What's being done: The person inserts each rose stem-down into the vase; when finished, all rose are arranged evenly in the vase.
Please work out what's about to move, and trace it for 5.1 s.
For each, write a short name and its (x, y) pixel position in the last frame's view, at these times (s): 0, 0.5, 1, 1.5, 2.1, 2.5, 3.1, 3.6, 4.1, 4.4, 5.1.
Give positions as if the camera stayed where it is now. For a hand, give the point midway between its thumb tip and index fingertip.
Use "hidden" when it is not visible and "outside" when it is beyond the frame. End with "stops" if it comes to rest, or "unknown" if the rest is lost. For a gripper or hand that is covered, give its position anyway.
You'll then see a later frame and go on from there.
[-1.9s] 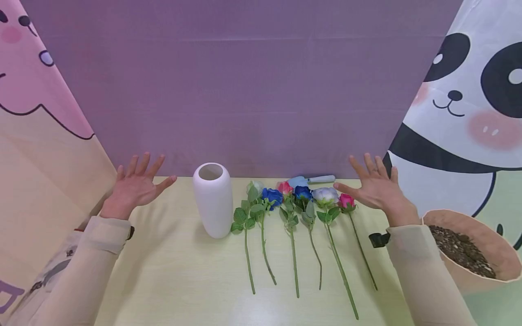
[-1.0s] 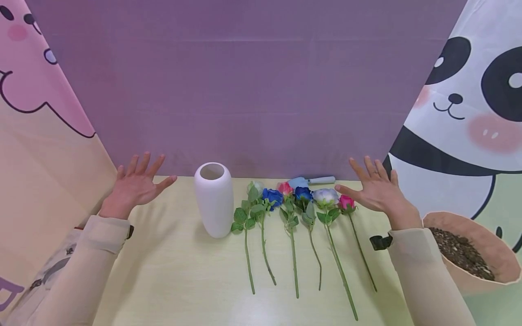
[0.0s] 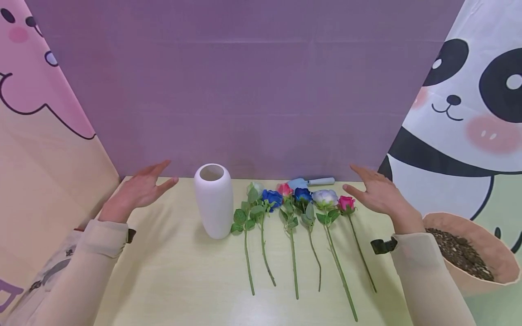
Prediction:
left hand: (188, 170) (193, 175) (201, 182) (206, 185) (210, 185) (212, 185) stops
right hand: (353, 176) (356, 179) (356, 185) (357, 191) (357, 199) (358, 206) (361, 216) (361, 225) (363, 230) (363, 232) (361, 236)

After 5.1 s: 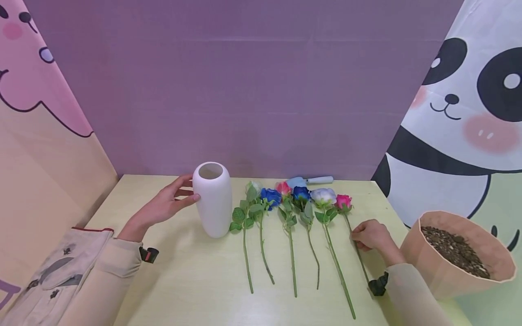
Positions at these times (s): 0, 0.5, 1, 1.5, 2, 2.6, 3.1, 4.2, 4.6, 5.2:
hot pink rose: (343, 202) (347, 195) (353, 183) (362, 172) (362, 167) (359, 162) (362, 162) (360, 161) (351, 154) (342, 147)
right hand: (359, 234) (357, 228) (355, 216) (354, 204) (351, 197) (345, 192) (339, 188) (328, 181) (319, 174) (308, 165)

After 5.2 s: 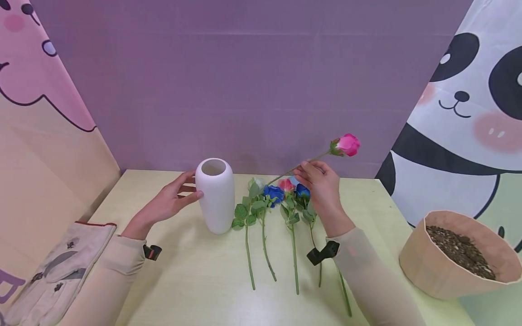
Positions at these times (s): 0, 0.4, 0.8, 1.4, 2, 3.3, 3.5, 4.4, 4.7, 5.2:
hot pink rose: (347, 145) (342, 141) (336, 133) (333, 131) (306, 127) (281, 118) (276, 119) (239, 120) (234, 123) (208, 158)
right hand: (312, 163) (307, 158) (299, 151) (293, 144) (272, 147) (252, 148) (249, 150) (236, 161) stops

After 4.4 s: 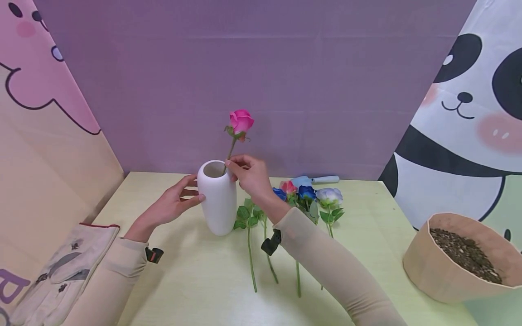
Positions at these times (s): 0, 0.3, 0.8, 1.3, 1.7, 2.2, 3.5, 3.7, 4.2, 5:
hot pink rose: (241, 122) (236, 125) (210, 160) stops
right hand: (238, 163) (236, 166) (238, 165) (251, 167) (264, 168) (284, 174) (325, 202) (330, 206) (338, 218) (340, 234)

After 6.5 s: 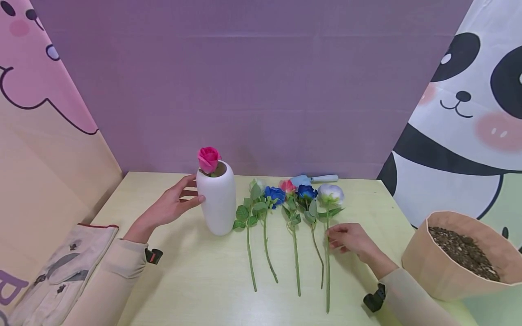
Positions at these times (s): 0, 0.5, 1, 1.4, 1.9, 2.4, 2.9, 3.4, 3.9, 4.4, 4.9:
pale blue-white rose: (330, 195) (333, 189) (337, 179) (341, 168) (342, 161) (353, 155) (359, 150) (364, 146) (363, 135) (362, 128) (359, 121)
right hand: (334, 230) (334, 225) (335, 216) (335, 206) (329, 195) (323, 186) (320, 174) (317, 163) (313, 152) (311, 145) (303, 143)

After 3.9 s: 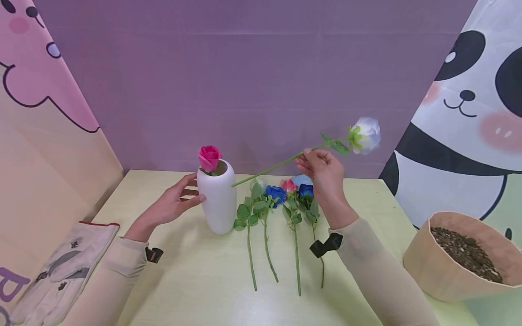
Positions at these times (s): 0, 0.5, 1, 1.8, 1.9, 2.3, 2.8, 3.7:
pale blue-white rose: (365, 135) (364, 128) (361, 121) (333, 120) (333, 120) (330, 119) (326, 117) (304, 108)
right hand: (315, 151) (313, 144) (304, 142) (281, 146) (279, 146) (275, 145) (272, 142) (256, 147)

